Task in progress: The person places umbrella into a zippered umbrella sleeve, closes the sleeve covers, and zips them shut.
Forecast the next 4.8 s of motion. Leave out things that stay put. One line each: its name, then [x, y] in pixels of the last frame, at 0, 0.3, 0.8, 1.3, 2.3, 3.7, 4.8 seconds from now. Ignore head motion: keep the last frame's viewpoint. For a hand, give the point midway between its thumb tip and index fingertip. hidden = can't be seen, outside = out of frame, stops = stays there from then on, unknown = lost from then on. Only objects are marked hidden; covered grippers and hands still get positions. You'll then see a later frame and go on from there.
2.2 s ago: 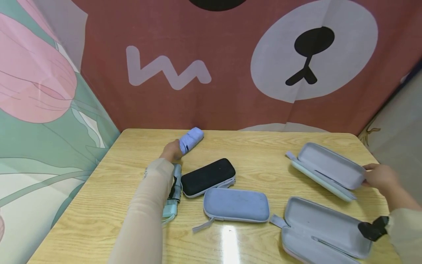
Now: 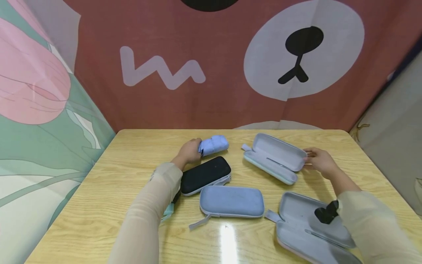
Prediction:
periwinkle folded umbrella: [212, 146] [220, 146] [228, 148] [237, 151] [258, 161] [264, 166] [258, 165]
pale blue zippered case: [275, 158] [270, 157] [265, 158] stops
left hand: [202, 149] [210, 148] [219, 148] [228, 149] [248, 155] [255, 163] [235, 155]
right hand: [306, 155] [301, 153] [295, 151] [291, 150] [293, 147] [292, 143] [289, 150]

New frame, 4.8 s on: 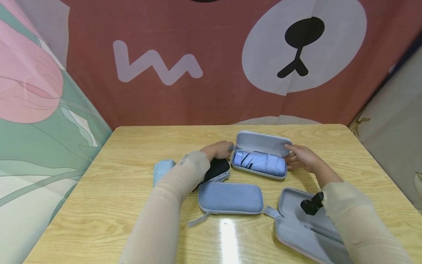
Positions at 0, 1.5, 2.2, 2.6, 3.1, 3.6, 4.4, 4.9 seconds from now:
pale blue zippered case: [261, 155] [257, 153] [259, 157] [259, 158] [261, 160] [261, 161] stops
left hand: [234, 151] [237, 135] [241, 146] [243, 148] [249, 152] [253, 153] [255, 155] [255, 155]
right hand: [289, 146] [283, 143] [283, 152] [281, 155] [280, 161] [273, 152] [278, 159] [278, 159]

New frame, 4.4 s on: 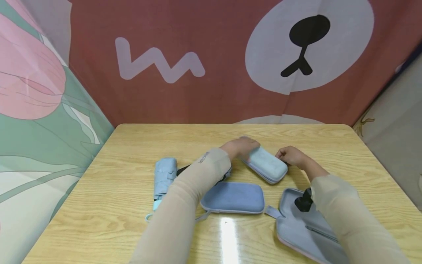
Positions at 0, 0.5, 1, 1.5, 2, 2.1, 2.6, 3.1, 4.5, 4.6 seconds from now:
pale blue zippered case: [264, 162] [263, 164] [257, 158] [251, 152] [250, 151] [251, 151] [252, 151] stops
left hand: [257, 154] [257, 155] [252, 152] [248, 150] [248, 150] [249, 150] [249, 152] [248, 158] [259, 160] [259, 160]
right hand: [281, 159] [281, 159] [285, 160] [284, 162] [281, 164] [280, 164] [279, 161] [281, 155] [267, 165] [268, 164]

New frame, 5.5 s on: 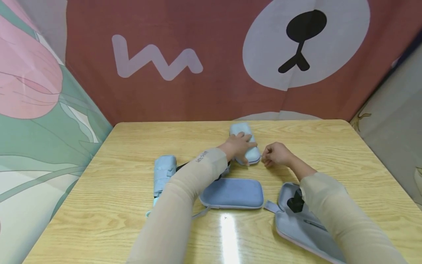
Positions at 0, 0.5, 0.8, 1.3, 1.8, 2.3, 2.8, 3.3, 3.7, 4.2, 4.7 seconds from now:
pale blue zippered case: [245, 144] [247, 153] [245, 152] [237, 145] [234, 144] [231, 141] [213, 138] [206, 137] [202, 137] [198, 137] [194, 137]
pinkish gray zippered case: [316, 223] [316, 223] [316, 223] [316, 223] [316, 223] [316, 223] [316, 223] [317, 224] [317, 223] [315, 216] [308, 197]
left hand: [256, 155] [249, 151] [246, 148] [240, 143] [238, 143] [233, 140] [215, 137] [203, 137] [199, 136] unknown
right hand: [266, 158] [272, 154] [273, 154] [268, 157] [262, 158] [261, 158] [276, 167] [292, 184] [297, 188] [298, 180] [297, 165]

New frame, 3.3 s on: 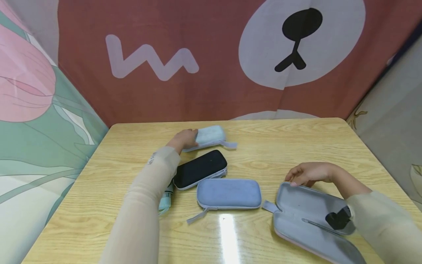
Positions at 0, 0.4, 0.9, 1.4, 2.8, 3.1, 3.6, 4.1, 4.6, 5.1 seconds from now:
pale blue zippered case: [202, 138] [199, 137] [195, 137] [191, 137] [184, 135] stops
pinkish gray zippered case: [315, 223] [315, 223] [313, 215] [306, 197] [277, 168] [273, 166] [273, 165] [274, 165] [273, 164] [268, 162]
light aqua folded umbrella: [166, 187] [166, 187] [166, 187] [166, 187] [166, 187] [166, 187] [166, 187] [158, 185] stops
right hand: [289, 183] [295, 188] [296, 179] [294, 164] [271, 139] [267, 137] [272, 139] [294, 150] [303, 156] [297, 151]

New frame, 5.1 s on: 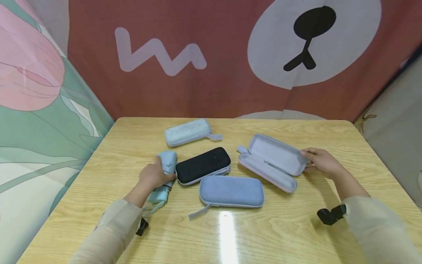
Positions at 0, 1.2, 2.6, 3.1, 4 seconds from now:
pinkish gray zippered case: [272, 162] [266, 158] [266, 152] stops
light aqua folded umbrella: [164, 177] [178, 147] [231, 139] [245, 142] [260, 153]
left hand: [167, 166] [183, 143] [240, 138] [255, 142] [269, 153]
right hand: [303, 152] [296, 145] [296, 137] [297, 136] [297, 133]

